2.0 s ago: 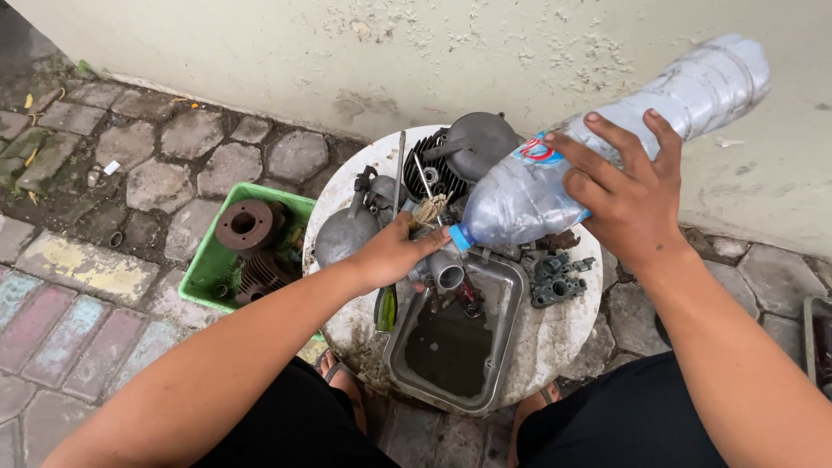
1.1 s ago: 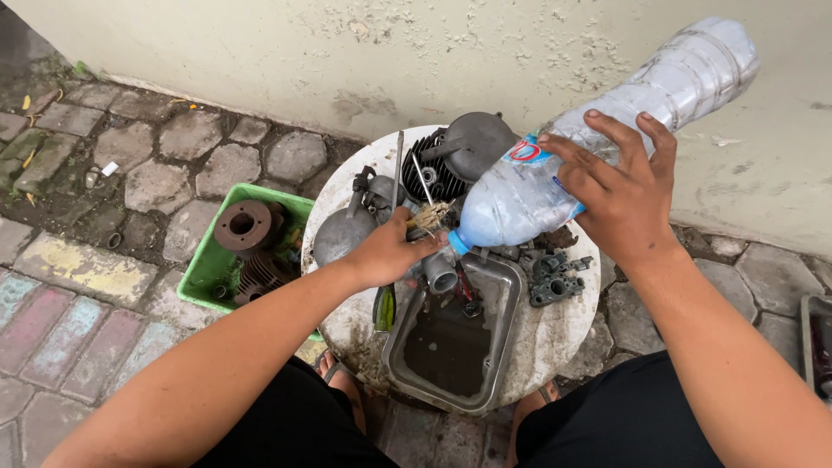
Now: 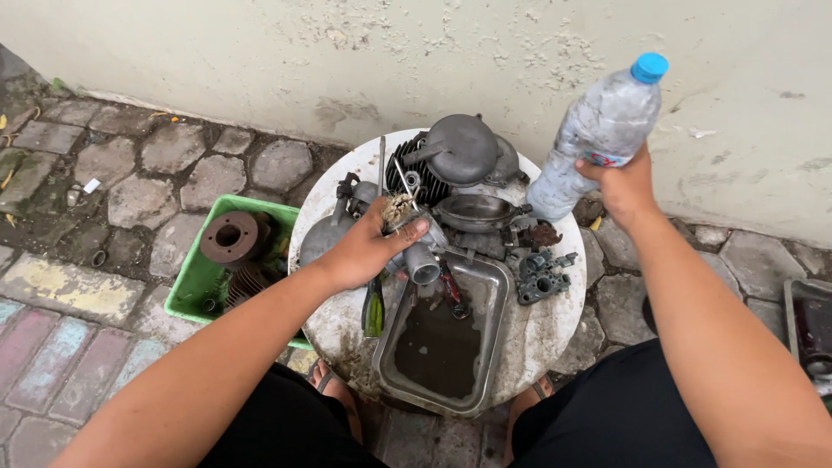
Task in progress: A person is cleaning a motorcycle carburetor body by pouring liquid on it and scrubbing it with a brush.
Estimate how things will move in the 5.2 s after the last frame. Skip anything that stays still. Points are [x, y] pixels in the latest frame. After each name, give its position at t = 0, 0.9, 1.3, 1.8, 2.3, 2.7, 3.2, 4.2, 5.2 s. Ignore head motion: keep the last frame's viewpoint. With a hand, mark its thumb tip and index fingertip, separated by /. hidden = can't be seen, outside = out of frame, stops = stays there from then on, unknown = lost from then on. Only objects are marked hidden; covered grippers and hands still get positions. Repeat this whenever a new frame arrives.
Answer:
silver carburetor body: [417, 243] [444, 299] [444, 297] [430, 266] [434, 261] [417, 252] [421, 240] [408, 223] [408, 219]
wooden paintbrush with black handle tip: [397, 214] [428, 248] [444, 240] [519, 217] [531, 211] [503, 227] [511, 215] [472, 259] [538, 222]
left hand: [427, 217]/[378, 200] [450, 283]/[462, 255] [455, 265]/[449, 275] [431, 246]/[422, 234] [434, 250]/[423, 240] [432, 235]/[422, 216] [416, 219]/[412, 210] [394, 198]/[380, 203] [383, 199]/[388, 198]
right hand: [568, 164]/[609, 129] [496, 276]/[449, 229] [471, 261]/[443, 263] [541, 199]/[546, 209] [550, 180]/[583, 170] [501, 218]/[496, 220] [508, 209]/[505, 218] [468, 268]/[476, 272] [557, 209]/[557, 223]

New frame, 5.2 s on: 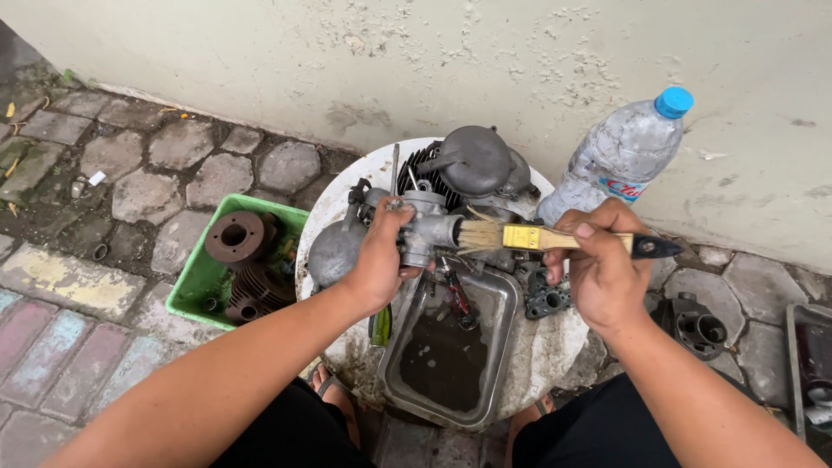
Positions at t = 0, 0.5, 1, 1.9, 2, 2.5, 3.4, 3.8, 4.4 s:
silver carburetor body: [426, 230] [433, 231] [431, 225] [434, 237] [439, 240] [441, 250] stops
wooden paintbrush with black handle tip: [562, 241] [534, 241] [517, 250] [536, 239] [543, 234] [562, 232] [516, 268] [533, 247] [557, 255]
left hand: [403, 209]/[406, 209] [414, 209]/[416, 208] [417, 203]/[417, 204] [430, 225]/[424, 210] [437, 232]/[432, 210] [444, 269]/[446, 224] [448, 278]/[440, 237] [443, 279]/[434, 237] [441, 262]/[429, 224]
right hand: [582, 229]/[580, 243] [542, 231]/[529, 239] [502, 250]/[502, 259] [530, 234]/[526, 245] [534, 222]/[527, 239] [555, 216]/[548, 227] [505, 255]/[500, 271] [523, 237]/[521, 248] [558, 240]/[541, 245]

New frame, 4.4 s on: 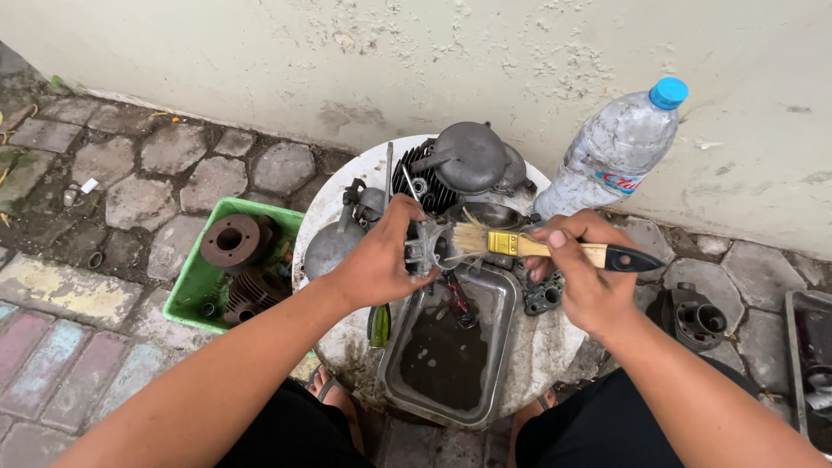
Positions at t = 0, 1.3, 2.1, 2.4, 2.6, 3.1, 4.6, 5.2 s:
silver carburetor body: [432, 248] [435, 247] [427, 242] [427, 244] [426, 245] [423, 250] [421, 239] [421, 214]
wooden paintbrush with black handle tip: [553, 250] [537, 239] [530, 239] [522, 243] [523, 242] [526, 235] [513, 265] [539, 223]
left hand: [436, 260]/[423, 222] [439, 264]/[432, 217] [433, 260]/[421, 216] [433, 257]/[421, 214] [436, 263]/[422, 217] [429, 277]/[424, 226] [417, 211]/[376, 214] [417, 179]/[401, 193]
right hand: [553, 235]/[536, 241] [533, 229]/[531, 252] [528, 231]/[520, 247] [521, 236]/[516, 251] [519, 238]/[518, 253] [527, 223]/[518, 240] [502, 259]/[501, 270] [532, 219]/[525, 228]

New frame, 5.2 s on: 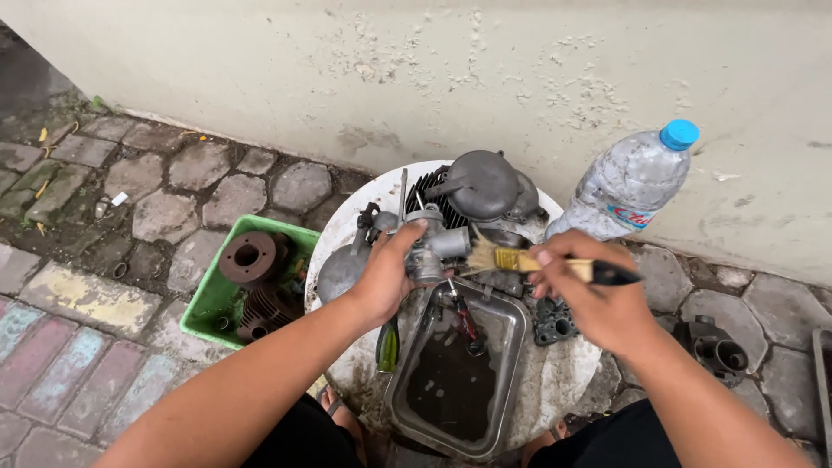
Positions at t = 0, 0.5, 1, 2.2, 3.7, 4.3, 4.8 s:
silver carburetor body: [433, 247] [436, 260] [443, 278] [448, 286] [443, 286] [439, 287] [439, 276]
left hand: [429, 215]/[414, 225] [421, 240]/[402, 230] [444, 256]/[429, 243] [446, 267]/[435, 245] [448, 308]/[455, 256] [403, 273]/[452, 263] [410, 274]/[436, 258]
right hand: [542, 260]/[535, 267] [551, 246]/[548, 264] [543, 259]/[538, 274] [564, 247]/[544, 255] [550, 264]/[532, 273] [550, 253]/[532, 265] [541, 260]/[521, 262]

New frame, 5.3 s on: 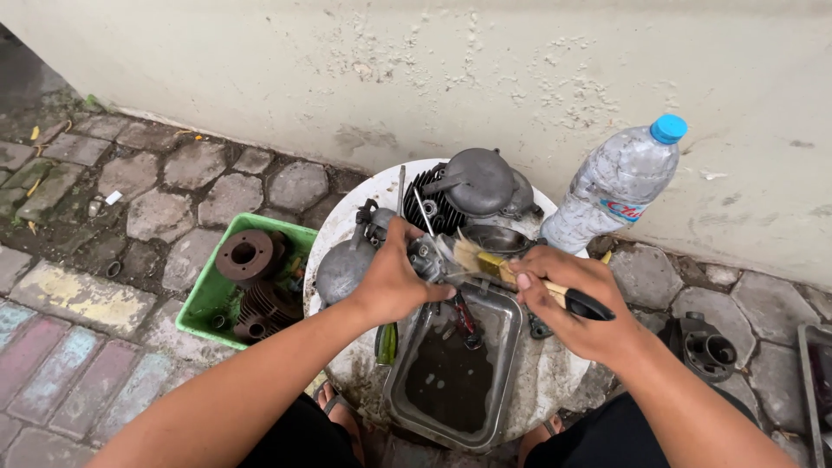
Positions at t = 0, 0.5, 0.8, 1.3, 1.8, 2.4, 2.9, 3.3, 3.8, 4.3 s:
silver carburetor body: [434, 259] [447, 252] [437, 253] [436, 263] [442, 266] [445, 267] [450, 281] [452, 282] [450, 280] [447, 288]
wooden paintbrush with black handle tip: [530, 278] [547, 248] [557, 231] [523, 269] [537, 266] [514, 292] [523, 271] [532, 271] [527, 277] [525, 274]
left hand: [458, 296]/[423, 244] [455, 274]/[421, 232] [464, 290]/[432, 234] [461, 293]/[439, 240] [461, 294]/[443, 231] [447, 286]/[437, 235] [449, 299]/[449, 253] [451, 308]/[445, 254] [454, 308]/[446, 255] [460, 318]/[442, 268]
right hand: [526, 274]/[515, 287] [546, 237]/[531, 248] [571, 216]/[548, 225] [518, 265]/[508, 276] [531, 255]/[522, 272] [508, 283]/[508, 299] [520, 262]/[513, 281] [528, 258]/[518, 277] [523, 265]/[513, 284] [519, 269]/[507, 284]

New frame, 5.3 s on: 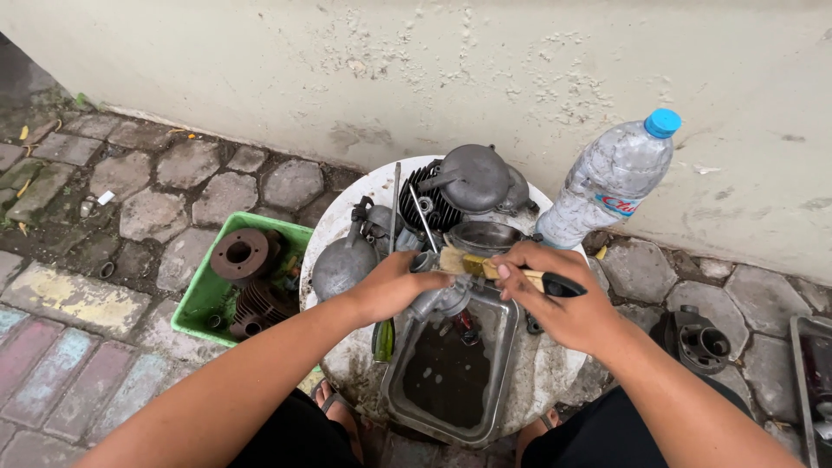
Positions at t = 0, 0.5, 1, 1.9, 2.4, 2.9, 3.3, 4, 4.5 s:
silver carburetor body: [441, 289] [435, 269] [433, 253] [424, 243] [420, 254] [430, 255] [430, 256] [437, 257] [442, 254]
wooden paintbrush with black handle tip: [512, 273] [526, 270] [504, 295] [560, 244] [528, 272] [525, 277] [547, 263] [559, 247] [541, 267]
left hand: [442, 273]/[426, 270] [434, 225]/[434, 245] [426, 213]/[422, 232] [399, 206]/[424, 231] [402, 221]/[424, 234] [411, 222]/[422, 231] [397, 216]/[413, 230] [449, 285]/[436, 248] [436, 285]/[423, 234]
right hand: [503, 263]/[497, 280] [528, 269]/[509, 269] [498, 293]/[488, 309] [571, 229]/[554, 237] [527, 267]/[507, 283] [515, 277]/[505, 287] [548, 256]/[533, 264] [576, 234]/[550, 234] [539, 258]/[526, 270]

